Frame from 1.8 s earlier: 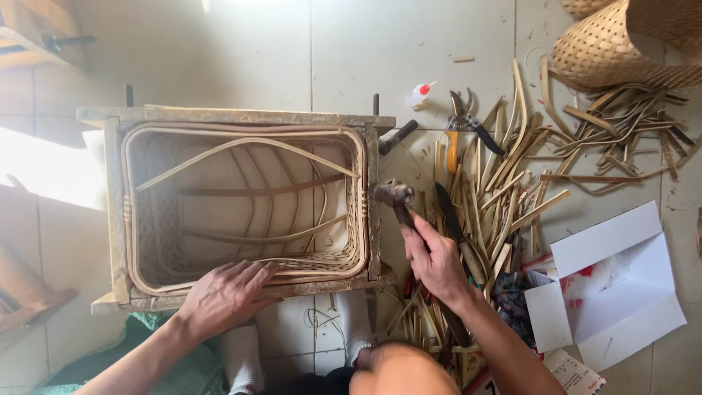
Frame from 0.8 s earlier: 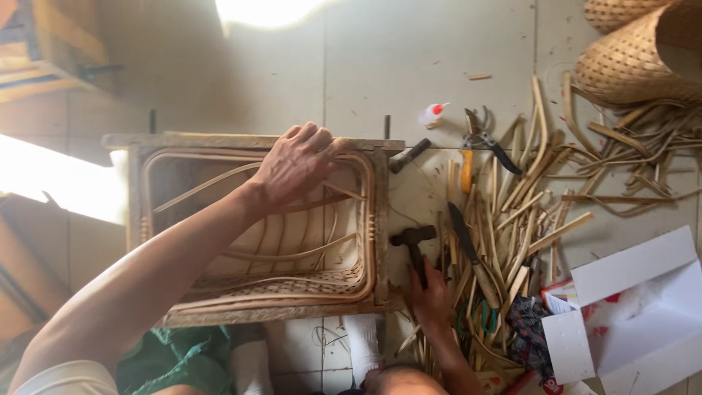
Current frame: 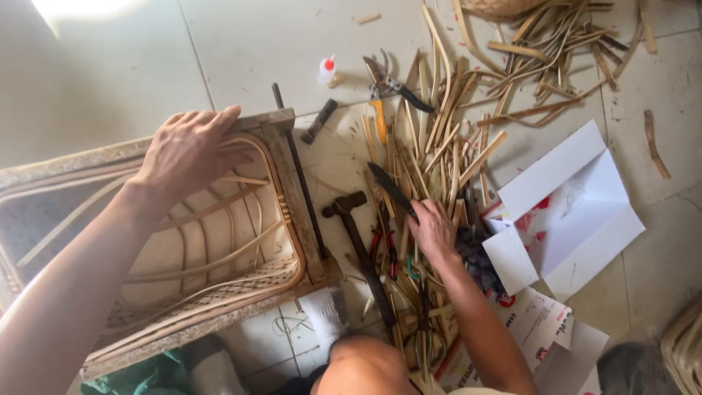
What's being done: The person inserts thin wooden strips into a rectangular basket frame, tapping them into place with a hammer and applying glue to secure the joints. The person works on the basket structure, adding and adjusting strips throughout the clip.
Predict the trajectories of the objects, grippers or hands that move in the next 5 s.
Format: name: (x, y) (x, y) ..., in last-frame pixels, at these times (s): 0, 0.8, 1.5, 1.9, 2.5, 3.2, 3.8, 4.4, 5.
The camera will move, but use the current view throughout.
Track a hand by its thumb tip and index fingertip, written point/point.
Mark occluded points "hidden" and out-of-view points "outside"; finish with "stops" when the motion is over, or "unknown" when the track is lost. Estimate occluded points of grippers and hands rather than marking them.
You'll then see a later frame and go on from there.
woven basket in wooden frame: (154, 241) (196, 251) (210, 240) (194, 245) (201, 242) (201, 242) (163, 258) (163, 258) (176, 242)
red-handled pliers: (383, 241) (395, 246) (436, 260) (273, 254) (271, 221) (304, 219) (394, 254) stops
left hand: (248, 164)/(236, 110) (265, 158)/(254, 118) (271, 163)/(246, 103) (249, 156)/(235, 98) (251, 156)/(234, 96) (265, 166)/(230, 134) (227, 184)/(186, 142) (140, 278)/(99, 284) (111, 304)/(87, 322)
right hand: (408, 218)/(413, 201) (386, 264)/(404, 263) (440, 245)/(443, 218) (292, 281)/(273, 247) (277, 234)/(268, 222) (310, 227)/(297, 227) (391, 273)/(402, 266) (436, 136)/(434, 140) (456, 139)/(456, 118)

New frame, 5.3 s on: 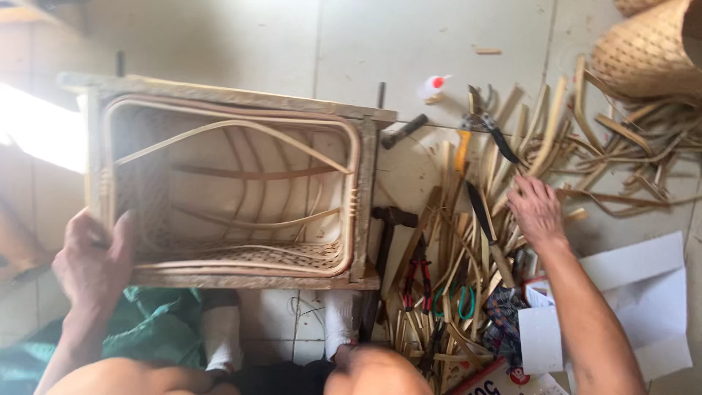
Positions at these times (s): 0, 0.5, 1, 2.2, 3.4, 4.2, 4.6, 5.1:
woven basket in wooden frame: (230, 184) (266, 183) (251, 186) (275, 192) (216, 201) (246, 193) (243, 200) (238, 200)
long bamboo strip: (545, 148) (566, 161) (282, 216) (242, 214) (244, 190) stops
short bamboo strip: hidden hidden hidden hidden (524, 151) (407, 211) (336, 205) (339, 203)
left hand: (127, 224)/(101, 232) (107, 223)/(78, 209) (93, 221)/(53, 202) (87, 227)/(65, 199) unknown
right hand: (512, 207)/(514, 196) (531, 208)/(549, 196) (122, 104)/(74, 52) (109, 222)/(98, 211) (517, 144)/(523, 141) (429, 164)/(427, 134) (355, 145)/(358, 116) (345, 150)/(349, 123)

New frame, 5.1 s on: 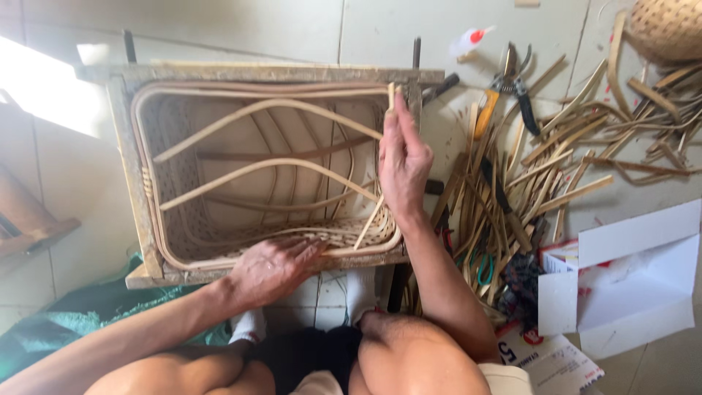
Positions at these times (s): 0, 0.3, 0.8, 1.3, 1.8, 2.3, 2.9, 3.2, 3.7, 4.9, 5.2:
woven basket in wooden frame: (269, 172) (271, 169) (268, 175) (252, 175) (252, 171) (249, 172) (261, 185) (274, 182) (275, 176) (283, 170) (296, 169)
hammer: (406, 250) (406, 250) (406, 250) (406, 250) (406, 250) (406, 250) (416, 226) (449, 211) (382, 103) (289, 78) (111, 57)
short bamboo strip: (388, 176) (379, 178) (377, 179) stops
left hand: (310, 271)/(320, 237) (320, 232)/(321, 195) (347, 99)/(310, 69) (339, 99)/(305, 71) (313, 99)/(278, 63) (312, 101)/(275, 69) (327, 107)/(301, 36) (332, 107)/(303, 51) (335, 109)/(307, 60) (297, 92)/(254, 71) (294, 88)/(268, 78)
right hand: (391, 120)/(396, 90) (367, 118)/(373, 91) (362, 118)/(365, 95) (358, 119)/(360, 99) (500, 171)/(502, 168) (428, 229)/(431, 228) (418, 211)/(410, 214) (441, 217)/(451, 212) (405, 134)/(398, 110) (351, 111)/(345, 80) (229, 89)/(215, 50)

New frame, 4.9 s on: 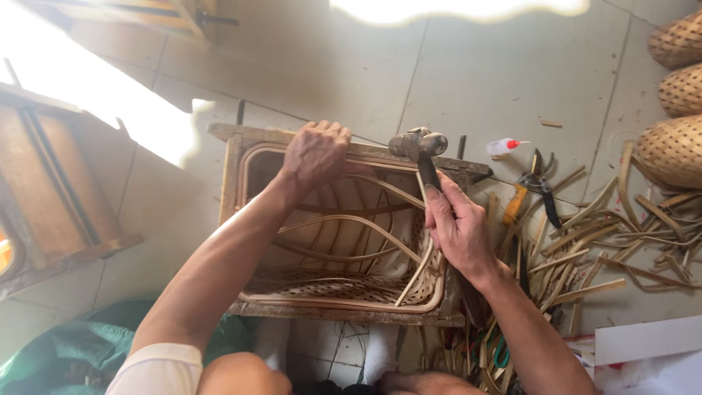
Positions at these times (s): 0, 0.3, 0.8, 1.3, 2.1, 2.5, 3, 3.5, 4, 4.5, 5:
woven basket in wooden frame: (340, 225) (350, 225) (352, 224) (351, 222) (342, 226) (348, 228) (350, 195) (360, 189) (358, 194) (359, 195) (351, 200)
hammer: (431, 181) (318, 152) (279, 147) (219, 189) (540, 314) (484, 334) (480, 316) stops
bent bamboo strip: hidden hidden hidden hidden hidden hidden hidden (485, 344) (492, 316) hidden hidden
left hand: (373, 165)/(338, 142) (368, 160)/(346, 148) (364, 152)/(354, 139) (244, 252)/(202, 215) (324, 324)/(327, 275) (332, 324)/(335, 292) (331, 298)/(332, 263) (329, 289)/(326, 261) (330, 293)/(329, 263) (331, 292)/(330, 265) (329, 295)/(326, 269)
right hand: (433, 195)/(428, 168) (348, 166)/(339, 134) (304, 155)/(298, 124) (251, 190)/(242, 149) (524, 310)/(532, 297) (467, 329)/(485, 313) (443, 328)/(446, 318) (490, 321)/(491, 313) (501, 289)/(508, 279) (502, 298)/(509, 292) (504, 296)/(510, 292)

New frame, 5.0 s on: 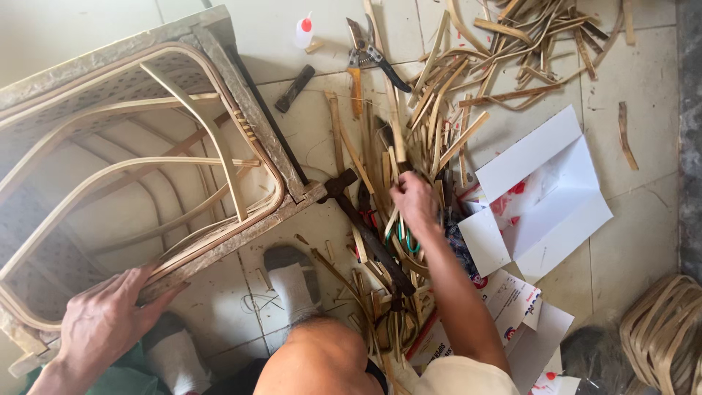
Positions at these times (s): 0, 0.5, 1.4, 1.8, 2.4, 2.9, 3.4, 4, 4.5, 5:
woven basket in wooden frame: (132, 181) (138, 184) (123, 198) (130, 212) (126, 216) (162, 214) (142, 212) (133, 213) (153, 205) (170, 203)
wooden-handled knife: (401, 162) (406, 175) (414, 125) stops
short bamboo strip: hidden hidden (419, 101) (167, 186) (171, 204) (189, 201) (194, 207) (174, 173) stops
short bamboo strip: hidden hidden hidden hidden hidden hidden hidden hidden (414, 80) (171, 212)
left hand: (175, 291)/(153, 268) (173, 293)/(151, 268) (189, 303)/(166, 290) (193, 319)/(178, 289) (188, 320)/(178, 290) (136, 133)/(99, 115) (106, 146)/(136, 109) (109, 287)/(92, 246) (189, 336)/(182, 281) (186, 319)/(179, 288)
right hand: (396, 190)/(401, 183) (405, 185)/(416, 177) (413, 107)/(419, 97) (147, 118)/(135, 83) (147, 150)/(144, 116) (149, 151)/(148, 122) (134, 138)/(131, 111) (375, 156)/(381, 153) (391, 77)/(386, 77) (109, 156)/(95, 124)

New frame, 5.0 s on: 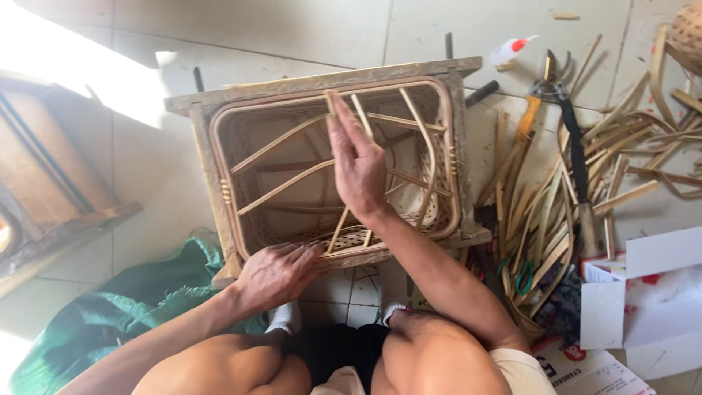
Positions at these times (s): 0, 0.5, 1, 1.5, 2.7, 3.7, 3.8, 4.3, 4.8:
woven basket in wooden frame: (335, 173) (337, 175) (321, 171) (299, 169) (335, 174) stops
short bamboo strip: (351, 187) (349, 188) (333, 194) (340, 170) stops
short bamboo strip: hidden hidden hidden hidden (336, 171) (310, 189) (311, 187) (305, 195) (297, 177)
left hand: (313, 275)/(317, 248) (301, 219)/(301, 203) (288, 118)/(321, 94) (264, 277)/(268, 239) (277, 292)/(272, 259) (249, 144)/(247, 106) (255, 121)/(269, 92) (241, 130)/(275, 106) (276, 280)/(285, 248)
right hand: (333, 125)/(333, 95) (326, 131)/(328, 103) (315, 127)/(315, 104) (523, 166)/(520, 171) (326, 136)/(316, 133) (280, 139)/(281, 108) (278, 137)/(279, 111) (276, 139)/(275, 117) (545, 166)/(550, 153)

